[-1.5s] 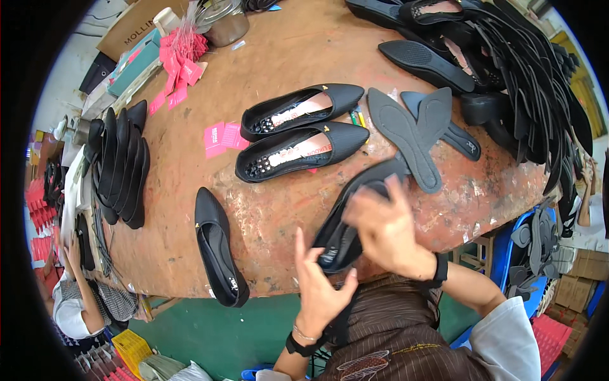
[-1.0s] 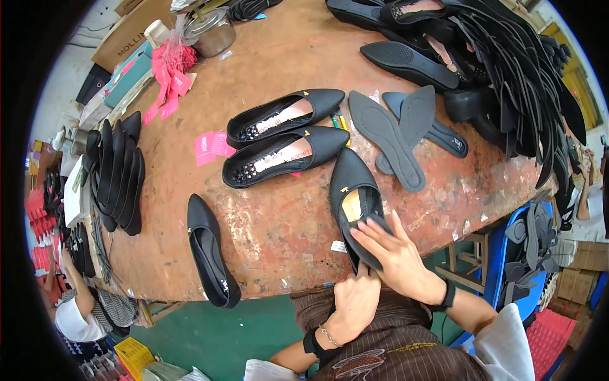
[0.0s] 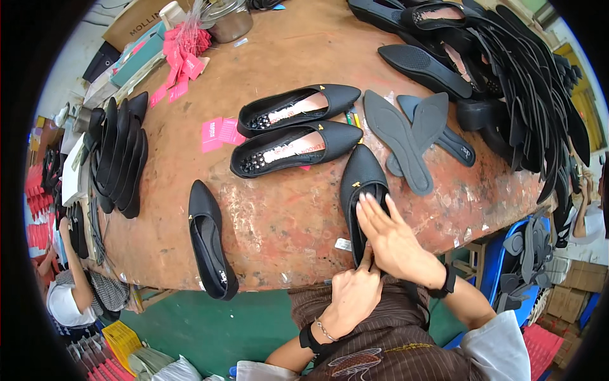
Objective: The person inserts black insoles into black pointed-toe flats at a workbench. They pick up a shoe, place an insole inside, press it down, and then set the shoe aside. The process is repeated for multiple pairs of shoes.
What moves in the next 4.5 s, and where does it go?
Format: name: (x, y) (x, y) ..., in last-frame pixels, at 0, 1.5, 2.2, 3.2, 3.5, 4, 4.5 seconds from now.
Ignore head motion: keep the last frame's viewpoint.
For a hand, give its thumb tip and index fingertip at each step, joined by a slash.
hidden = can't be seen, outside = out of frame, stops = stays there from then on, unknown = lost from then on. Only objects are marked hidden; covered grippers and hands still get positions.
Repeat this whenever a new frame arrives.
black pointed flat with gold ornament: (365, 202) (209, 221) (213, 239) stops
black pointed flat with gold ornament: (295, 150) (295, 150) (334, 258) (335, 243) (335, 233) (362, 207) (360, 205)
black insole: (369, 211) hidden (213, 251) stops
black insole with grey underside: (398, 141) (472, 132) (390, 229) (350, 249) (342, 232) (365, 244) (362, 228)
left hand: (376, 279)/(372, 256) (242, 237)/(231, 211) (315, 280)/(282, 253) (299, 271)/(292, 251) (330, 273)/(304, 252) (362, 287)/(360, 271) (370, 281)/(365, 258)
right hand: (368, 229)/(363, 195) (487, 152)/(471, 122) (361, 261)/(347, 233) (319, 281)/(302, 269) (350, 234)/(344, 216) (375, 260)/(360, 235) (364, 224)/(355, 200)

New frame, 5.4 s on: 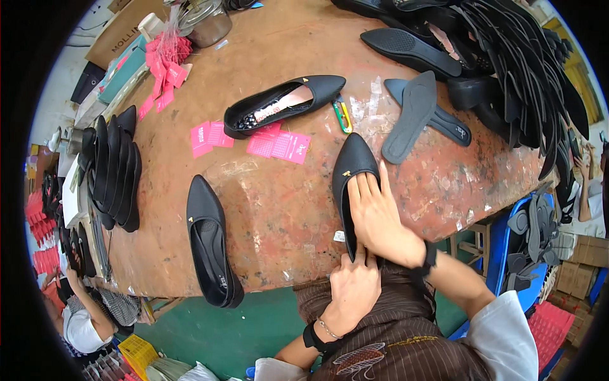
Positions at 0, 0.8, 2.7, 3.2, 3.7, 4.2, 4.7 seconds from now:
black pointed flat with gold ornament: (357, 193) (188, 217) (203, 232) stops
black pointed flat with gold ornament: (283, 105) (283, 105) (335, 219) (342, 219) (355, 201) stops
black insole with grey underside: (363, 214) (191, 231) (204, 253) stops
black insole with grey underside: (412, 117) (409, 116) (350, 225) (348, 217) (367, 228) (359, 221) (359, 221)
left hand: (372, 271)/(365, 247) (223, 283)/(213, 290) (320, 271)/(284, 245) (349, 273)/(326, 246) (377, 276)/(369, 265) (382, 273)/(371, 252) (382, 274)/(372, 253)
right hand: (355, 200)/(356, 183) (425, 142)/(403, 122) (320, 273)/(303, 266) (359, 184)/(353, 173) (370, 234)/(359, 213) (358, 226)/(348, 204) (356, 207)/(353, 192)

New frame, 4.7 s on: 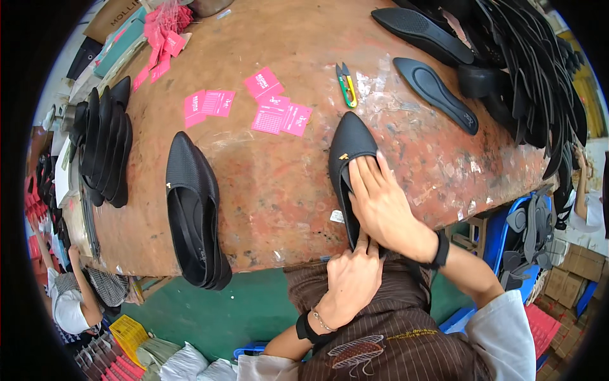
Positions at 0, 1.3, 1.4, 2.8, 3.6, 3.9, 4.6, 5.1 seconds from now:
black pointed flat with gold ornament: (354, 179) (328, 180) (306, 176) (174, 198) stops
black pointed flat with yellow lining: (484, 85) (484, 85) (484, 85) (487, 79) (343, 215) (343, 203) (332, 200) (341, 202)
black insole with grey underside: (360, 202) (329, 195) (307, 191) hidden (176, 223) stops
black insole with white logo: (437, 94) (437, 94) (437, 94) (496, 222) (438, 179) (360, 215) (346, 220) (351, 210)
left hand: (379, 260)/(369, 237) (339, 261)/(329, 252) (316, 263)/(307, 255) (454, 101)/(483, 80) (315, 254)/(262, 218) (330, 266)/(256, 227) (325, 262)/(282, 215) (312, 241)/(293, 233)
right hand: (357, 187)/(354, 171) (367, 201)/(350, 193) (382, 177)/(369, 164) (498, 219)/(492, 205) (435, 202)/(430, 177) (341, 244)/(324, 230) (326, 250)/(307, 235) (346, 234)/(328, 222)

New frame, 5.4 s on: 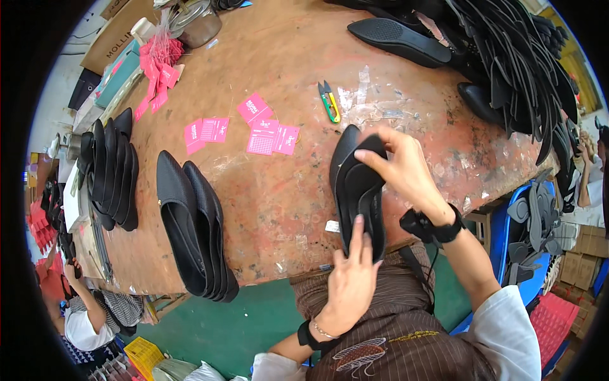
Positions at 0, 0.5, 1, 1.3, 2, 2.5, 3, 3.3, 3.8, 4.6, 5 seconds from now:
black pointed flat with yellow lining: (354, 190) (355, 185) (358, 183) (353, 181) (358, 181) (146, 154) (140, 184) hidden hidden hidden hidden
black pointed flat with pink lining: (439, 39) (439, 39) (439, 39) (439, 39) (439, 39) (439, 39) (439, 39) (439, 39) (437, 40) (441, 48) (385, 68)
black flat with yellow lining and textured sole: (400, 41) (400, 41) (400, 41) (400, 41) (400, 41) (400, 41) (400, 41) (400, 41) (400, 41) (400, 41) (344, 92)
black flat with low block heel: outside outside outside outside outside outside outside outside outside (339, 1) (284, 17)
black pointed flat: hidden hidden hidden hidden hidden hidden hidden hidden (427, 11) (427, 11) (370, 11)
black pointed flat with pink lining: (402, 18) (402, 18) (402, 18) (402, 18) (402, 18) (402, 18) (402, 18) (402, 18) (402, 18) (395, 36) (318, 72)
black insole with white logo: (363, 190) (360, 206) (365, 196) (359, 196) hidden hidden hidden hidden hidden hidden hidden
left hand: (375, 266)/(363, 236) (383, 263)/(370, 250) (382, 262)/(372, 254) (381, 257)/(371, 252) (380, 251)/(372, 227) (205, 260)/(192, 258) (195, 262)/(181, 261) (202, 188)/(170, 165) (387, 37)/(353, 3) (378, 33)/(363, 7) (299, 65)/(286, 34)
right hand: (371, 161)/(370, 146) (363, 197)/(351, 173) (372, 216)/(370, 175) (371, 219)/(360, 180) (335, 180)/(341, 173) (520, 84)/(529, 79) (531, 95)/(539, 80) (468, 108)/(475, 77) (443, 39)/(453, 32) (432, 40)/(433, 35) (388, 80)/(368, 41)

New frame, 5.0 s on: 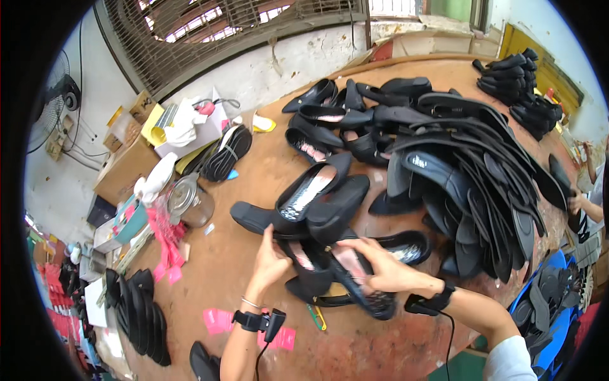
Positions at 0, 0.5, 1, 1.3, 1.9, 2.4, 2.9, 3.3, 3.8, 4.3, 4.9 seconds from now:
black pointed flat with pink lining: (358, 274) (334, 307) (330, 318) (341, 376) (338, 377) outside outside outside outside outside (340, 377)
black flat with yellow lining and textured sole: (328, 291) (328, 315) stops
black pointed flat with cream lining: (395, 250) (355, 280) stops
black flat with low block heel: (265, 220) (251, 234) stops
black pointed flat with pink lining: (310, 189) (283, 213) stops
black pointed flat: (339, 208) (315, 222) stops
black pointed flat with pink lining: (306, 262) (281, 277) stops
bunch of black insoles: hidden (469, 204) (477, 204) (472, 203) (467, 253) (398, 308) (382, 326) (404, 321) (426, 303) (433, 312) (419, 319)
black insole with grey underside: hidden hidden hidden hidden hidden hidden hidden (481, 262) (475, 309) (532, 291) (434, 357)
black insole: hidden hidden hidden hidden hidden (398, 250) (385, 252) stops
left hand: (289, 258)/(272, 223) (362, 337)/(360, 321) (326, 351)/(320, 351) outside outside outside/(340, 372) (401, 353)/(396, 341) (405, 347)/(401, 330) (469, 360)/(436, 317) (439, 325)/(424, 299) outside
right hand: (365, 276)/(342, 240) (457, 253)/(455, 248) (487, 219)/(496, 212) (489, 213)/(495, 213) (470, 276)/(478, 274) (404, 319)/(414, 283) (392, 349)/(399, 317) (497, 270)/(495, 254) (474, 345)/(473, 328) (539, 302)/(538, 280) (444, 355)/(426, 326)

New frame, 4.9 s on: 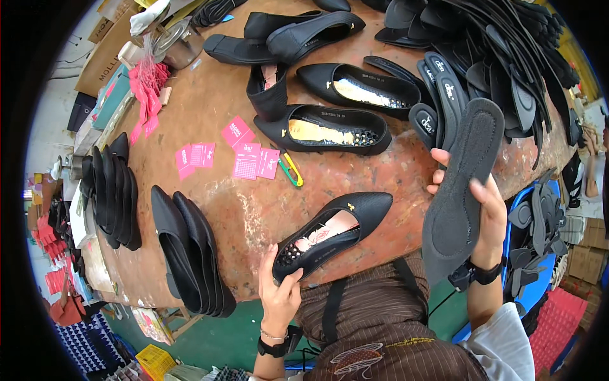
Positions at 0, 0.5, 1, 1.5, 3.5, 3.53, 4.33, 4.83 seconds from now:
black pointed flat with pink lining: (329, 234) (321, 234) (316, 228) (323, 228) (368, 211) (367, 209) (338, 238) (154, 252)
black insole with grey underside: (462, 190) (347, 234) (338, 241) (337, 232) (374, 228) (373, 227) (331, 245) (160, 262)
black insole with white logo: hidden hidden hidden hidden (460, 120) (460, 120) (460, 120) (482, 139)
left hand: (295, 277)/(299, 271) (327, 278)/(248, 257) (327, 285)/(255, 250) (302, 263)/(286, 252) (384, 284)/(377, 264) (384, 283)/(376, 263) (318, 311)/(312, 297) (195, 292)/(179, 291)
right hand: (479, 181)/(449, 147) (332, 269)/(314, 253) (313, 270)/(296, 259) (336, 257)/(318, 244) (378, 236)/(367, 200) (374, 227)/(366, 196) (418, 177)/(412, 164) (482, 131)/(485, 117)

